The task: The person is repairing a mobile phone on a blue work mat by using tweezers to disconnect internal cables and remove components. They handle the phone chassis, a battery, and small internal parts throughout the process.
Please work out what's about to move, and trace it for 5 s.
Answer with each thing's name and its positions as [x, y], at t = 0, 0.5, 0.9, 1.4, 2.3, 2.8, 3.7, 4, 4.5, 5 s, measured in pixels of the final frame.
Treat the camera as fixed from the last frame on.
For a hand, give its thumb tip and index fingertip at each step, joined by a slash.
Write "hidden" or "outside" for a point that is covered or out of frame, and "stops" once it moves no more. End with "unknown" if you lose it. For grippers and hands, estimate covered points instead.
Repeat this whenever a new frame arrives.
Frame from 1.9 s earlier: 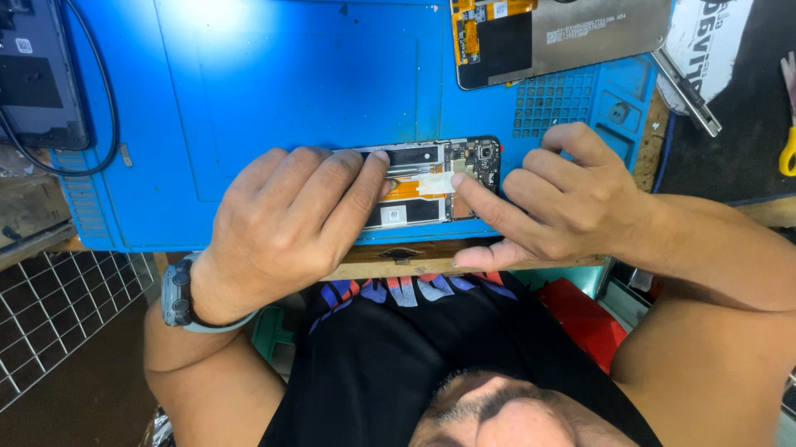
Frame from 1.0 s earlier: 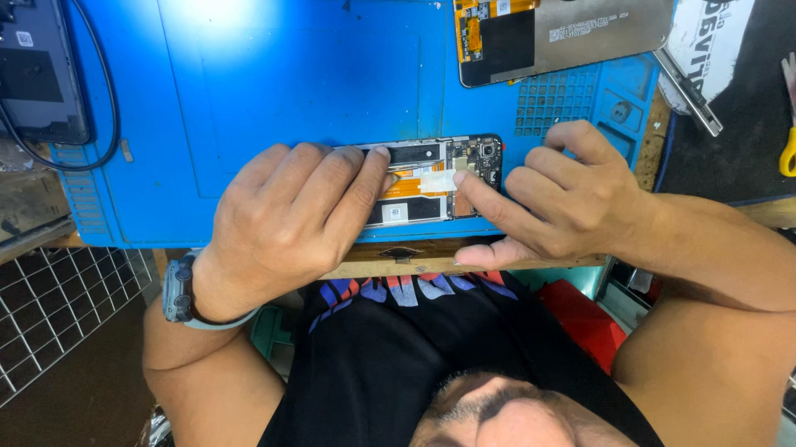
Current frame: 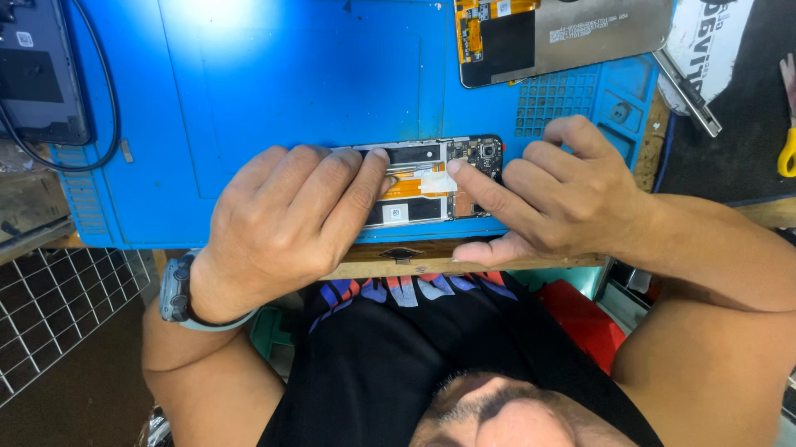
left hand: [358, 187]/[372, 145] [364, 186]/[372, 146] [361, 182]/[359, 150] [355, 192]/[363, 158] stops
right hand: [462, 254]/[456, 161] [459, 252]/[458, 165] [457, 255]/[458, 164] [457, 253]/[459, 164] [461, 255]/[458, 163] [464, 252]/[458, 164] [466, 261]/[445, 180] stops

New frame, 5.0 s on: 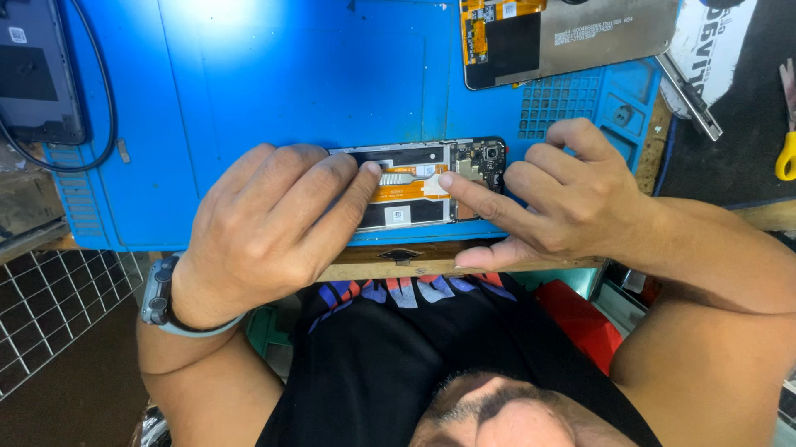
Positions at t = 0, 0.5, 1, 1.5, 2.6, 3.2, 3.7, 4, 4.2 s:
curved metal tweezers: [348, 180] [346, 181] [344, 180] [358, 163] [335, 134] [352, 159] [335, 81] [311, 78] [295, 57]
left hand: [356, 198]/[367, 158] [349, 201]/[364, 158] [350, 195]/[362, 157] [337, 179]/[349, 140] [336, 202]/[310, 192] [341, 180]/[341, 168] [341, 141]/[317, 149] [304, 126]/[296, 131] [382, 233]/[362, 137]
right hand: [466, 266]/[445, 177] [466, 265]/[448, 178] [467, 264]/[448, 182] [467, 273]/[464, 191] [491, 249]/[517, 182] [569, 176]/[638, 145] [576, 90]/[620, 70] unknown

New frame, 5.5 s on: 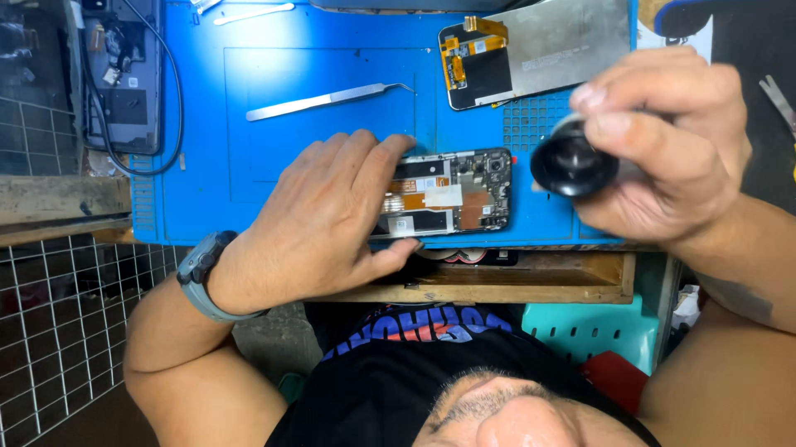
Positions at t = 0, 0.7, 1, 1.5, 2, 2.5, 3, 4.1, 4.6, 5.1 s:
opened phone chassis: [425, 195] [558, 230] [561, 228] [557, 241] [556, 253] [548, 250] [549, 257] [549, 256] stops
black magnifying loupe: [576, 159] [619, 361] [607, 362] [608, 372] [607, 379] [608, 381] [609, 387] [610, 402] [608, 405] [605, 408]
left hand: [407, 245]/[407, 139] [455, 229]/[484, 210] [457, 239]/[486, 219] [468, 303]/[510, 229] [470, 279]/[519, 230] [562, 245]/[554, 202] [509, 265]/[516, 226] [546, 259]/[514, 223] [475, 294]/[507, 227] [479, 280]/[516, 224]
right hand: [529, 177]/[601, 132] [598, 360]/[655, 317] [590, 353]/[633, 301] [614, 338]/[646, 289] [614, 335]/[641, 290] [611, 336]/[634, 296] [619, 337]/[634, 302] [630, 335]/[631, 314] [628, 329]/[624, 315] [628, 329]/[623, 321]

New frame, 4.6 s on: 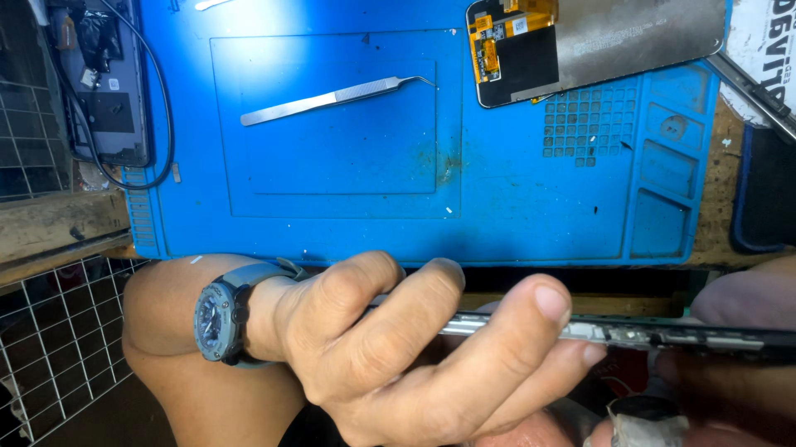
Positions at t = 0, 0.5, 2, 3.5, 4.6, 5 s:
opened phone chassis: [603, 333] [605, 334] [604, 334] [600, 375] [424, 273] [418, 271]
black magnifying loupe: [645, 423] [641, 423] [637, 418] [627, 412] [535, 143] [549, 181]
left hand: [502, 390]/[548, 313] [508, 378]/[561, 315] [522, 389]/[577, 314] [513, 418]/[561, 335] [430, 302]/[435, 230] [415, 296]/[434, 224]
right hand: [676, 339]/[672, 322] [675, 338]/[669, 325] [671, 333]/[661, 330] [661, 338]/[663, 314] [548, 165]/[532, 131] [532, 208]/[532, 175]

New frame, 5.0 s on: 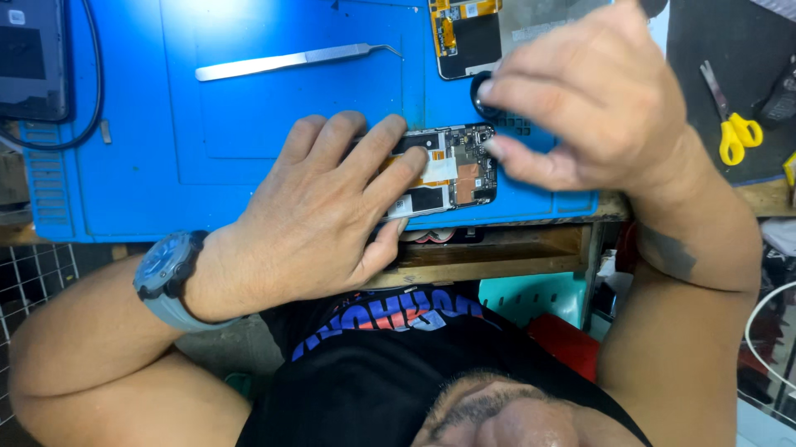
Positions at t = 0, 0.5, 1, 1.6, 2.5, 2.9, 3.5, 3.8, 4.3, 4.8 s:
opened phone chassis: [410, 175] [419, 196] stops
curved metal tweezers: [301, 58] [301, 58] [301, 58] [308, 80] [374, 125] [372, 130] [377, 136] stops
left hand: [393, 226]/[414, 148] [392, 219]/[414, 143] [388, 207]/[407, 134] [324, 97]/[305, 96] [362, 135]/[372, 118] [371, 145]/[371, 116] [365, 136]/[371, 121] [367, 140]/[373, 121] [366, 140]/[386, 118] [362, 144]/[385, 122]
right hand: [491, 133]/[497, 93] [472, 146]/[462, 126] [556, 193]/[585, 166] [578, 135]/[574, 116] [476, 223]/[483, 178] [489, 248]/[470, 182] [498, 265]/[459, 189] [498, 263]/[457, 189] [495, 261]/[459, 187] [493, 259]/[457, 186]

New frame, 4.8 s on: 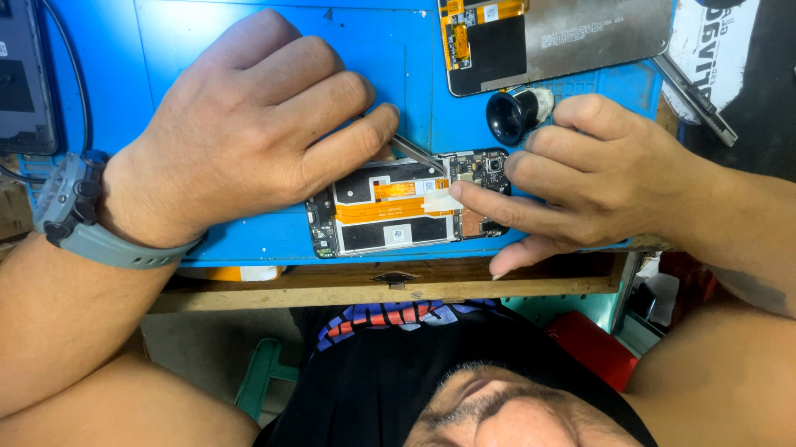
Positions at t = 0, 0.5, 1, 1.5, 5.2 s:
right hand: [501, 269]/[460, 186] [500, 270]/[461, 186] [501, 272]/[460, 186] [494, 271]/[461, 186] [519, 163]/[544, 99]

